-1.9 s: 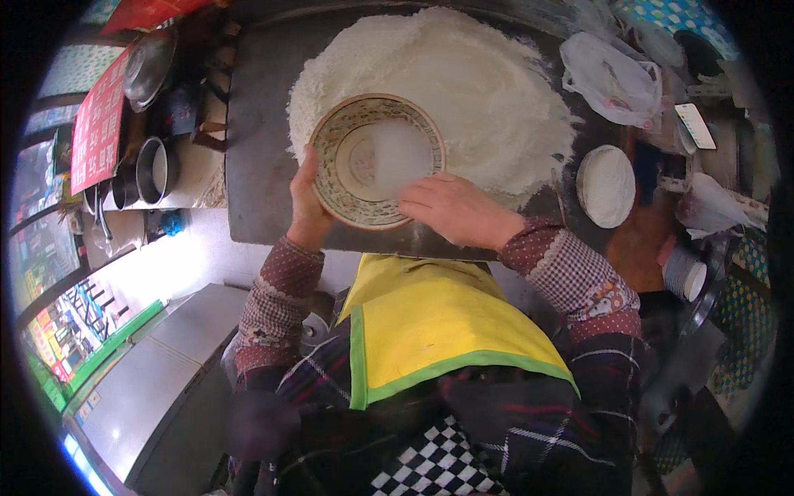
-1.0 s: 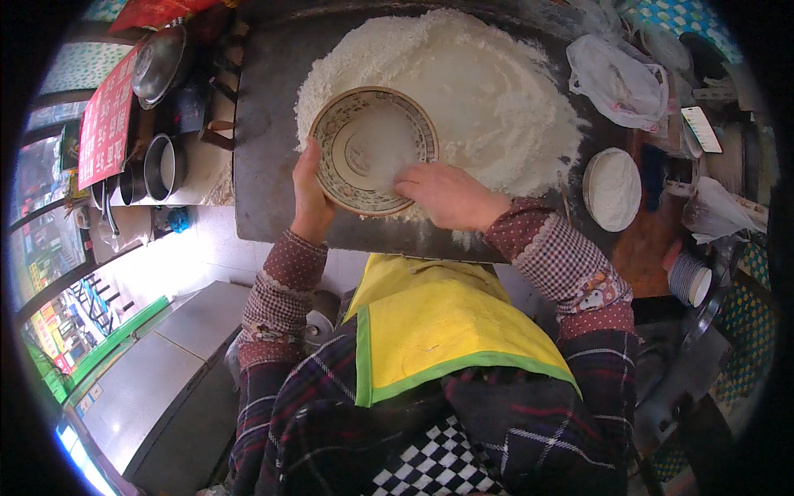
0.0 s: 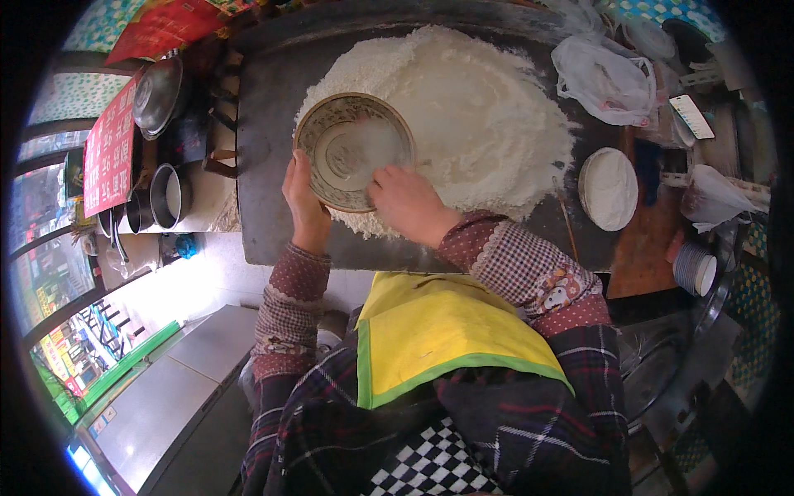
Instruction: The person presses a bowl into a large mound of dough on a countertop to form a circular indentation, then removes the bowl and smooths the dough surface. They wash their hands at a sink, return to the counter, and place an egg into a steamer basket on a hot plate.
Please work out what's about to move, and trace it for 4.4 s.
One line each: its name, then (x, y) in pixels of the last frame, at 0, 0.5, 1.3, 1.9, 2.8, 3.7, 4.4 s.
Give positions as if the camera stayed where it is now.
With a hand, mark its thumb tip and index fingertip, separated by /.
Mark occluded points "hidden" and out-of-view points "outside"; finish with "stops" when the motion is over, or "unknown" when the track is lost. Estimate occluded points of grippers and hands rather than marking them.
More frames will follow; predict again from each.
patterned ceramic bowl: (355, 153) (344, 141) (348, 128) (350, 125) (541, 192) (652, 251) (652, 251)
left hand: (295, 152)/(313, 140) (301, 144)/(302, 126) (309, 152)/(290, 117) (306, 143)/(298, 110) (481, 180)/(485, 158) (527, 267)/(528, 245) (362, 230)/(366, 210)
right hand: (385, 202)/(380, 194) (391, 176)/(385, 170) (362, 181)/(338, 151) (364, 183)/(349, 142) (540, 229)/(532, 218) (626, 263)/(618, 258) (524, 157)/(508, 161)

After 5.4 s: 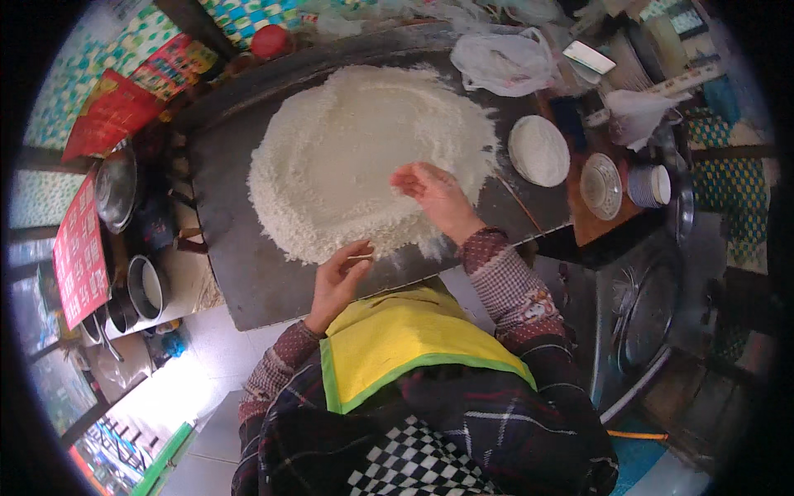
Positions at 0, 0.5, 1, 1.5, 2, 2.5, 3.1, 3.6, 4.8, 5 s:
left hand: (366, 263)/(367, 240) (374, 263)/(374, 242) (371, 270)/(366, 250) (367, 236)/(357, 215) (399, 156)/(383, 137) (325, 166)/(350, 160) (338, 149)/(380, 138) (364, 168)/(354, 151) (304, 155)/(315, 133) (375, 177)/(385, 170)
right hand: (419, 164)/(397, 169) (389, 160)/(396, 177) (353, 160)/(352, 121) (358, 117)/(355, 103) (392, 101)/(367, 108) (366, 153)/(365, 121) (352, 165)/(342, 131) (382, 153)/(369, 138) (408, 204)/(404, 190) (461, 242)/(459, 235)

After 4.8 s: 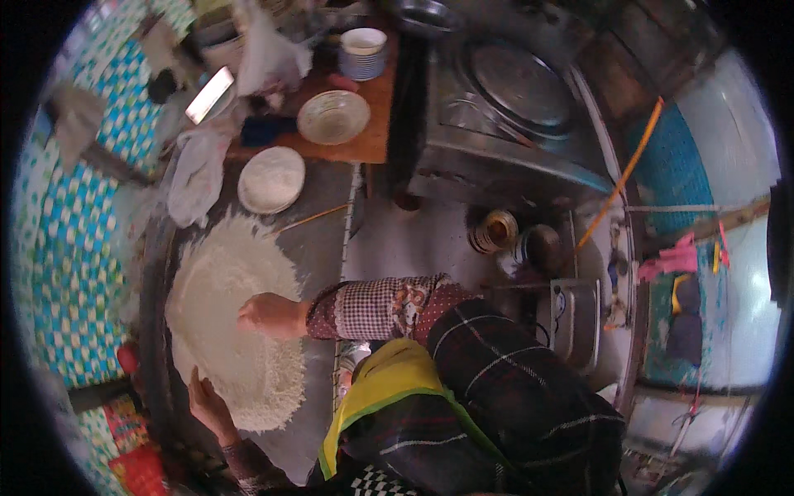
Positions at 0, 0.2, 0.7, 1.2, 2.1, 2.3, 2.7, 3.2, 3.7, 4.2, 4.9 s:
pink towel: (670, 259) (670, 259) (670, 259) (670, 259) (670, 259) (670, 259) (670, 259) (670, 259) (675, 259) (680, 259) (690, 252)
metal faucet handle: hidden hidden (635, 320) (625, 326) (612, 331) (612, 331) (612, 331) (611, 332) hidden hidden hidden
left hand: (206, 383)/(194, 368) (228, 350)/(226, 340) (474, 282)/(487, 268) (550, 281)/(559, 283) (577, 312)/(574, 324) (578, 320)/(580, 331) (578, 329)/(576, 343) (584, 333)/(577, 337) (634, 263)/(633, 263) (666, 269)/(664, 272) (642, 284)/(644, 276)
right hand: (262, 332)/(249, 330) (300, 308)/(293, 308) (555, 260)/(555, 257) (610, 322)/(615, 329) (570, 318)/(566, 314) (558, 321)/(555, 323) (572, 329)/(571, 330) (610, 332)/(610, 333) (645, 271)/(646, 269) (655, 275)/(651, 272) (668, 256)/(669, 252)

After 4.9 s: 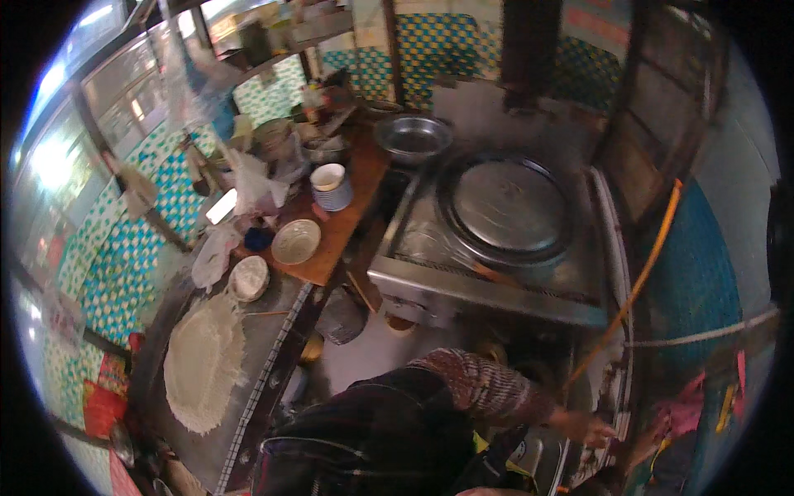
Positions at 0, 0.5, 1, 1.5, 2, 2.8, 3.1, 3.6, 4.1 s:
left hand: (599, 450)/(615, 437) (376, 345)/(385, 331) (271, 365)/(275, 361) (261, 364)/(266, 365) (268, 348)/(274, 352) outside outside outside outside
right hand: (657, 411)/(664, 403) (518, 310)/(513, 305) (328, 265)/(323, 255) (294, 227)/(290, 223) (253, 141)/(255, 123) (219, 432)/(210, 432) (197, 472)/(189, 475) (168, 466)/(165, 465) (129, 424)/(126, 419)

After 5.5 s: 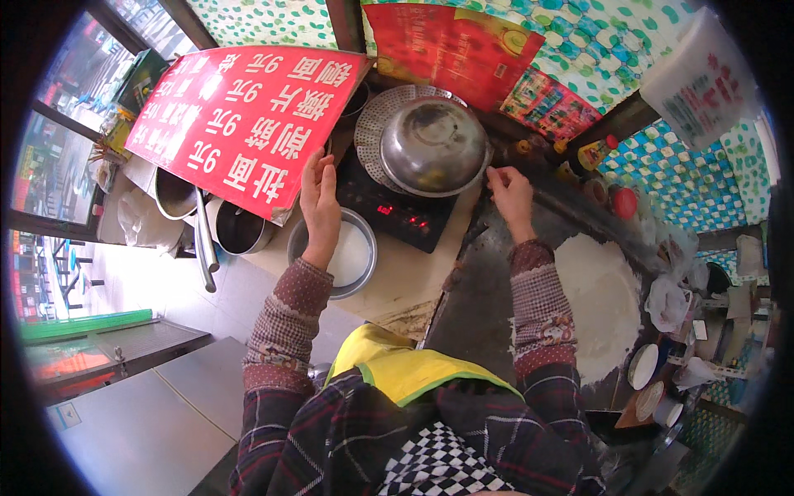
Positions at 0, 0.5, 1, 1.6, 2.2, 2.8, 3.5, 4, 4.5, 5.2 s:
stainless steel bowl: (434, 146) (437, 147) (442, 152) (445, 139) (548, 174) (435, 280) (485, 202) (490, 100) (478, 101) (453, 110)
white steamed bun: hidden hidden hidden (398, 141) (398, 141) (424, 140) (427, 135) (413, 111) (412, 132) (388, 113)
left hand: (329, 166)/(323, 149) (374, 188)/(366, 168) (391, 189)/(373, 165) (386, 187)/(368, 163) (366, 176)/(348, 152) (410, 161)/(432, 112) (414, 149)/(431, 119) (402, 130)/(405, 109) (408, 151)/(417, 113) (388, 126)/(371, 94)
right hand: (489, 168)/(492, 174) (484, 173)/(476, 181) (488, 190)/(493, 180) (500, 173)/(502, 168) (600, 214)/(610, 214) (488, 285)/(490, 276) (551, 210)/(558, 203) (536, 125)/(548, 121) (520, 123)/(532, 118) (492, 129)/(498, 129)

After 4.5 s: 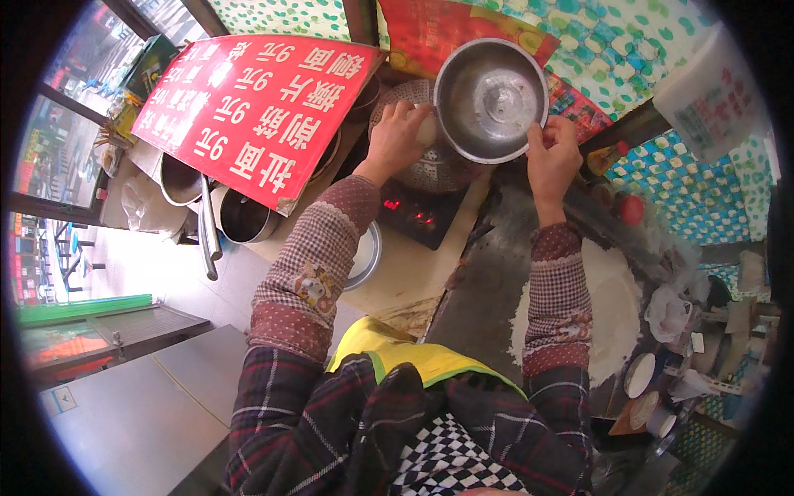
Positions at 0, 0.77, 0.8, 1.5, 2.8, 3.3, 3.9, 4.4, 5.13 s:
stainless steel bowl: (491, 100) (464, 108) (463, 108) (555, 116) (511, 127) stops
white steamed bun: (423, 128) (400, 108) (396, 110) (436, 132) (436, 128) (441, 123) (431, 116) (380, 167) (412, 123)
left hand: (418, 147)/(428, 109) (399, 120)/(384, 88) (395, 121)/(379, 90) (424, 142)/(415, 102) (426, 150)/(438, 116) (430, 144)/(437, 117) (436, 154)/(432, 105) (406, 304)/(407, 267) (414, 147)/(409, 111)
right hand: (532, 124)/(544, 120) (503, 129)/(509, 130) (504, 130)/(509, 131) (573, 147)/(584, 149) (442, 142)/(448, 120) (437, 139)/(443, 122) (476, 172)/(471, 164) (513, 483)/(488, 495) (441, 128)/(447, 110)

